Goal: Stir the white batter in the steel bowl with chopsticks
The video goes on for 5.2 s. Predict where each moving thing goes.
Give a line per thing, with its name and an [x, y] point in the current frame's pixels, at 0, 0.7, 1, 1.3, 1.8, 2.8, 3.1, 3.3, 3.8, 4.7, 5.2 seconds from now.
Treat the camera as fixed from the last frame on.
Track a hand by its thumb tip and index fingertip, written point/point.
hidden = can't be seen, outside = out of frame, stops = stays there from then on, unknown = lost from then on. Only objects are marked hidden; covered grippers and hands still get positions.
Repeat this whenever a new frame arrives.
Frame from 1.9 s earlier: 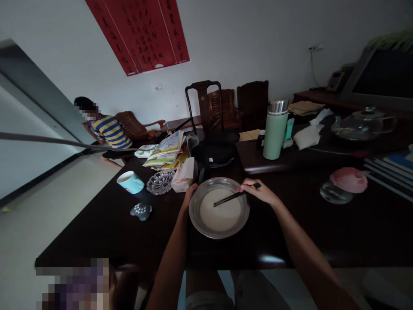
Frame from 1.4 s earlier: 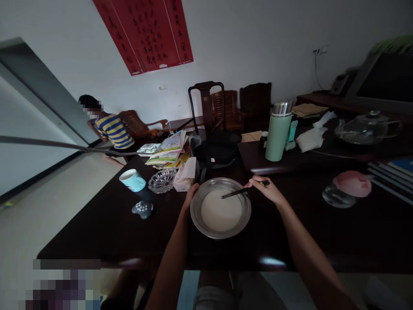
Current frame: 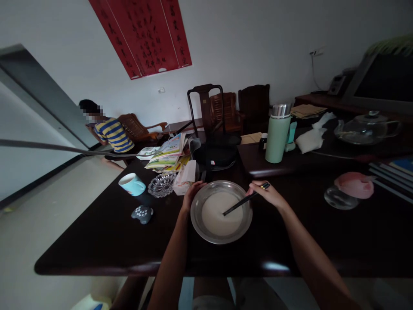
left hand: [195, 185]/[202, 184] [201, 190]/[206, 183] [202, 190]/[207, 183] [203, 191]/[207, 183] [202, 189]/[207, 182] [163, 218]/[179, 204] [90, 285]/[100, 258] [99, 277]/[109, 253] [99, 279]/[110, 257] [86, 300]/[120, 263] [87, 297]/[95, 270]

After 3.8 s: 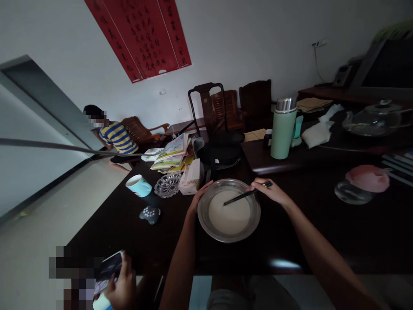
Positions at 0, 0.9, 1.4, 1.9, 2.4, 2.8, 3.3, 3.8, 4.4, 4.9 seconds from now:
pair of dark chopsticks: [247, 194] [252, 189] [257, 190] [257, 195] [250, 197] [251, 197] [246, 196] [250, 190] [257, 195] [250, 198]
left hand: [112, 277]/[121, 255] [101, 296]/[131, 261] [101, 294]/[108, 268] [98, 293]/[106, 269] [105, 289]/[131, 264] unknown
right hand: [253, 183]/[253, 191] [256, 178]/[255, 187] [259, 177]/[259, 187] [258, 179]/[258, 190] [254, 184]/[254, 194] [254, 183]/[254, 193] [252, 185]/[251, 193] [254, 182]/[253, 190] [257, 180]/[258, 190] [255, 183]/[255, 193]

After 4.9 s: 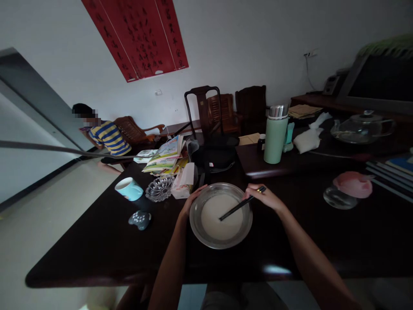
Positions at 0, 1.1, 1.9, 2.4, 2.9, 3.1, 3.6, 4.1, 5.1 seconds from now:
pair of dark chopsticks: [243, 203] [250, 197] [249, 195] [251, 198] [245, 203] [242, 196] [248, 195] [250, 200] [240, 203]

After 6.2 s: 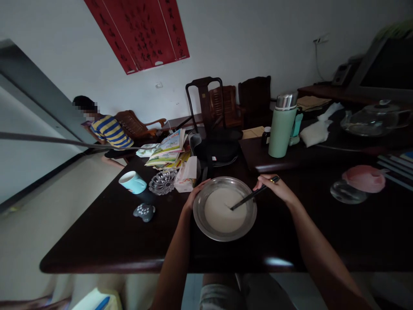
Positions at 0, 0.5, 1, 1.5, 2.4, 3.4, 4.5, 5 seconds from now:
pair of dark chopsticks: [254, 194] [252, 197] [246, 197] [247, 193] [252, 190] [252, 197] [251, 190] [255, 191]

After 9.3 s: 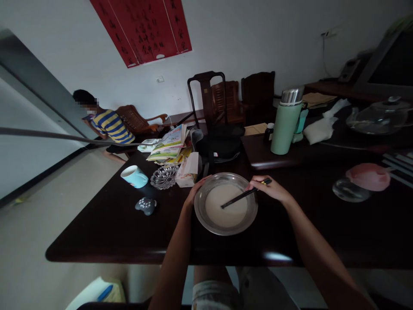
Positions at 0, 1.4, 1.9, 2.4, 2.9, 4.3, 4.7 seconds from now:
pair of dark chopsticks: [246, 194] [245, 187] [251, 184] [255, 187] [253, 190] [243, 190] [244, 190]
right hand: [250, 181]/[250, 190] [251, 180]/[249, 187] [254, 176]/[252, 184] [256, 175]/[255, 184] [255, 176]/[255, 186] [250, 181]/[249, 188] [250, 181]/[249, 188]

